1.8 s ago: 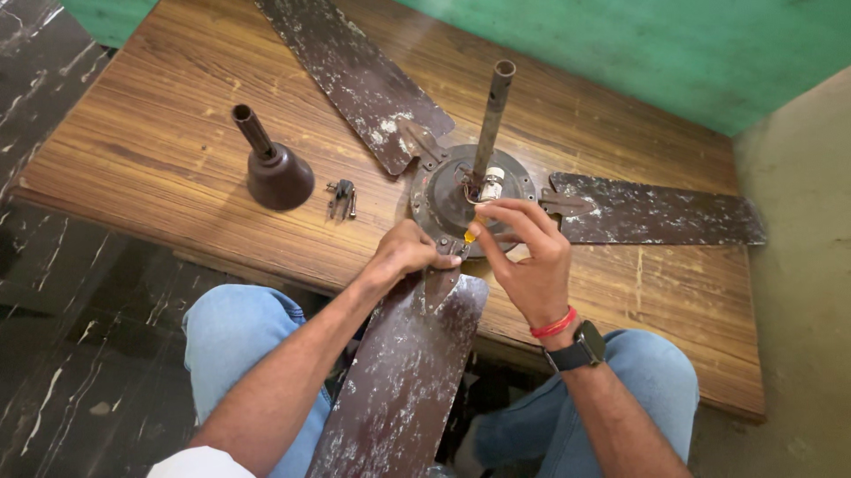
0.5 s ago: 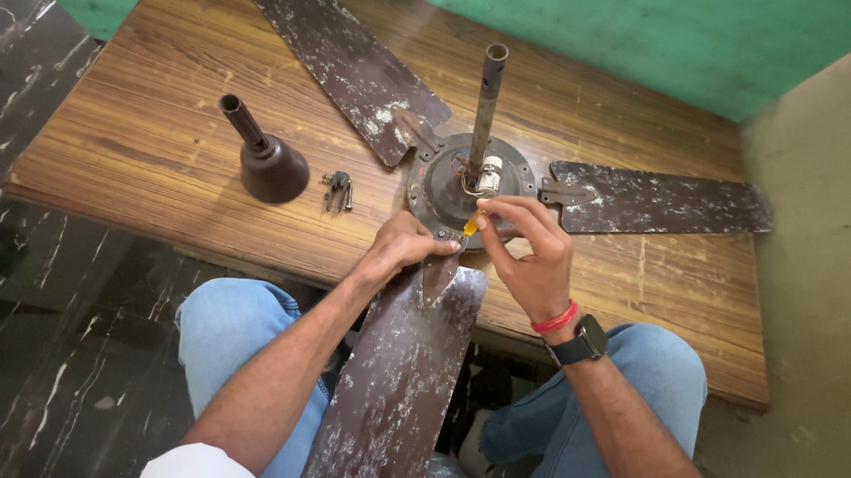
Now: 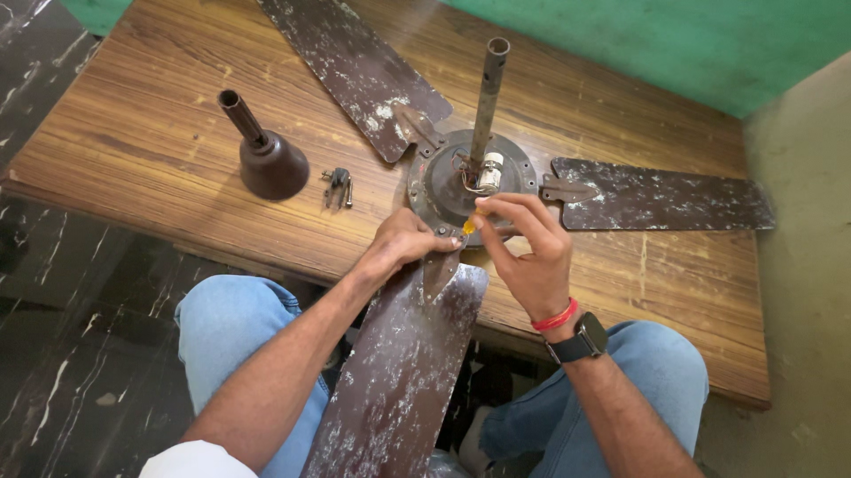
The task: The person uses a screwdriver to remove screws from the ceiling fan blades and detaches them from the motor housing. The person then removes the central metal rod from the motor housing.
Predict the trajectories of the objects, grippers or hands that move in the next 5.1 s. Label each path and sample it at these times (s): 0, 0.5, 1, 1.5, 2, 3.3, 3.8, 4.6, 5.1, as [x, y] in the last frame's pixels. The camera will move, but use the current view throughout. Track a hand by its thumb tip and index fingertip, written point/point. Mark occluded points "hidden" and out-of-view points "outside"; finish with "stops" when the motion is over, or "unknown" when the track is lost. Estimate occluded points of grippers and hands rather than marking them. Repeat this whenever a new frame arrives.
yellow-handled screwdriver: [469, 226] [471, 219] [488, 220] [502, 221] [513, 222] [543, 265] [560, 252] [470, 214] [464, 213]
small metal screw: [459, 238] [455, 233] [456, 232] [456, 234] [490, 218] [522, 268] [523, 270] hidden hidden
right hand: [480, 219]/[479, 199] [485, 214]/[483, 194] [515, 212]/[495, 201] [459, 242]/[460, 229] [493, 221]/[495, 213] [534, 276]/[528, 262] [546, 258]/[537, 241] [476, 208]/[479, 190] [466, 208]/[476, 186]

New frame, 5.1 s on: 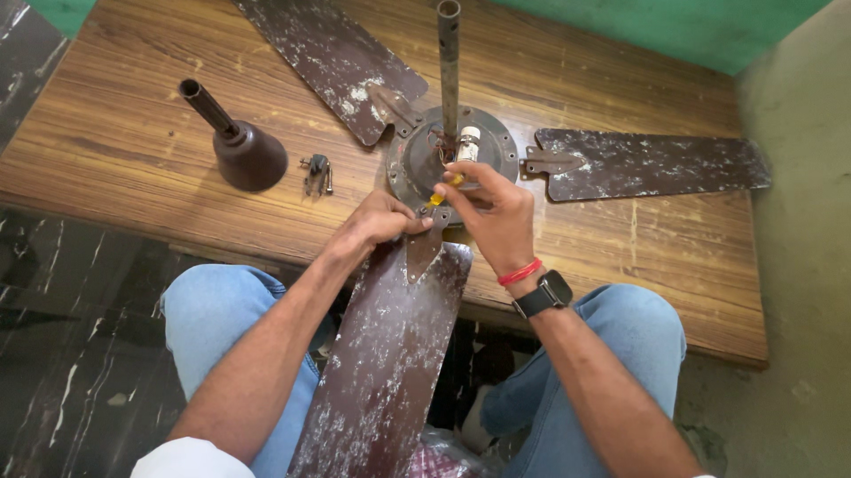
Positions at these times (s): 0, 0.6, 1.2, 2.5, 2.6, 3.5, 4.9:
yellow-handled screwdriver: [440, 195] [435, 193] [432, 195] [421, 202] [420, 203] [427, 200] [428, 197]
right hand: [442, 190]/[450, 166] [443, 184]/[441, 142] [441, 188]/[444, 170] [423, 195]/[418, 180] [420, 194]/[417, 180] [431, 192]/[426, 175] [434, 190]/[429, 169]

